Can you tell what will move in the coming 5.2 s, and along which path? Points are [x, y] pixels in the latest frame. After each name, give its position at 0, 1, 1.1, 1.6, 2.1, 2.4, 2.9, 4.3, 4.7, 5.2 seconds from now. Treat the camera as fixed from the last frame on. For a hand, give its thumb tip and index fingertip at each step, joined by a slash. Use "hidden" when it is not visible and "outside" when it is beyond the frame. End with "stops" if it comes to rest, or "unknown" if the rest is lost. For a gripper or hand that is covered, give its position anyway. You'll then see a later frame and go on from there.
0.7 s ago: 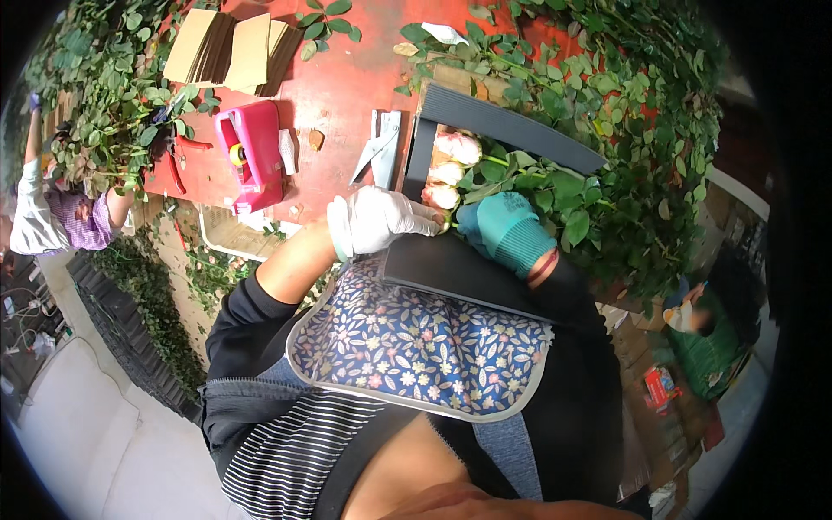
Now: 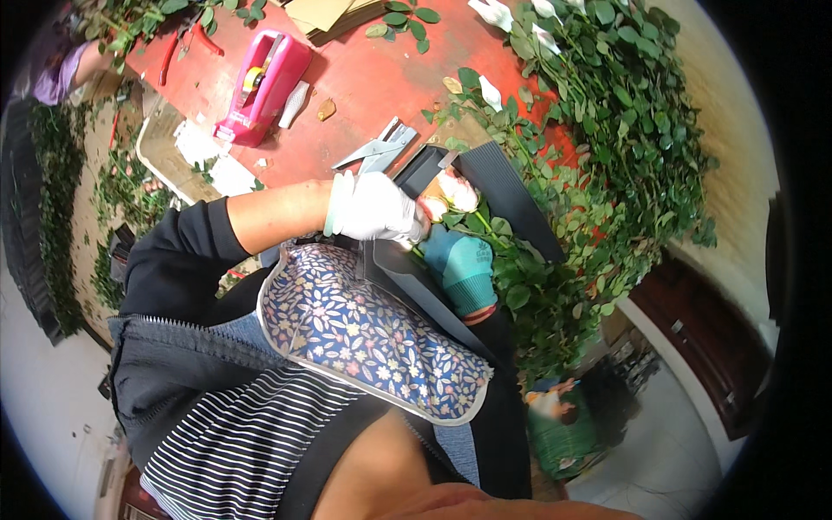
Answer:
bunch of pink-white roses: [465, 221] [460, 223] [461, 224] [463, 235] [482, 241] [491, 240] [472, 237] [492, 236] [474, 224] [474, 224]
black corrugated wrapping sheet: [413, 286] [413, 286] [413, 286] [413, 286] [413, 286] [413, 286] [413, 286] [413, 286] [413, 286] [445, 269]
left hand: [397, 238]/[414, 238] [412, 232]/[432, 226] [410, 230]/[431, 226] [399, 223]/[425, 221] [411, 215]/[435, 208] [402, 208]/[428, 207] [406, 205]/[432, 204] [410, 212]/[429, 202] [359, 163]/[379, 161] [375, 150]/[393, 145]
right hand: [434, 242]/[439, 243] [474, 229]/[482, 222] [464, 247]/[467, 237] [456, 212]/[463, 193] [457, 230]/[463, 211] [462, 251]/[466, 240] [463, 201]/[471, 186] [485, 246]/[498, 218] [486, 273]/[491, 243] [521, 302]/[525, 301]

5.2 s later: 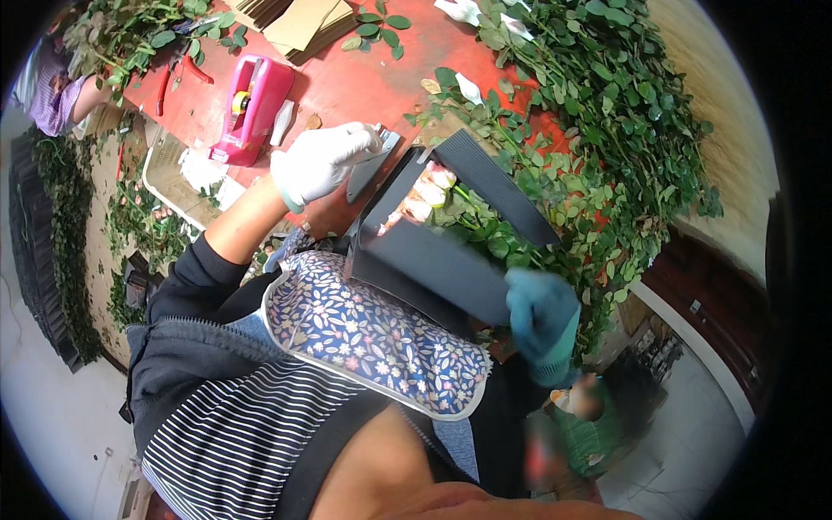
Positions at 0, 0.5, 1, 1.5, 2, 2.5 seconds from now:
bunch of pink-white roses: [455, 214] [437, 221] [436, 220] [436, 223] [442, 225] hidden
black corrugated wrapping sheet: [435, 266] [416, 299] [416, 299] [416, 299] [416, 299] [444, 217]
left hand: [359, 158]/[376, 152] [394, 228]/[414, 223] [409, 241]/[420, 237] [417, 225]/[432, 209] [418, 209]/[436, 191] [380, 195]/[393, 186]
right hand: [516, 293]/[521, 292] [469, 242]/[471, 227] [460, 217]/[461, 204] [448, 212]/[460, 193] [482, 322]/[475, 269] [526, 218]/[534, 210]

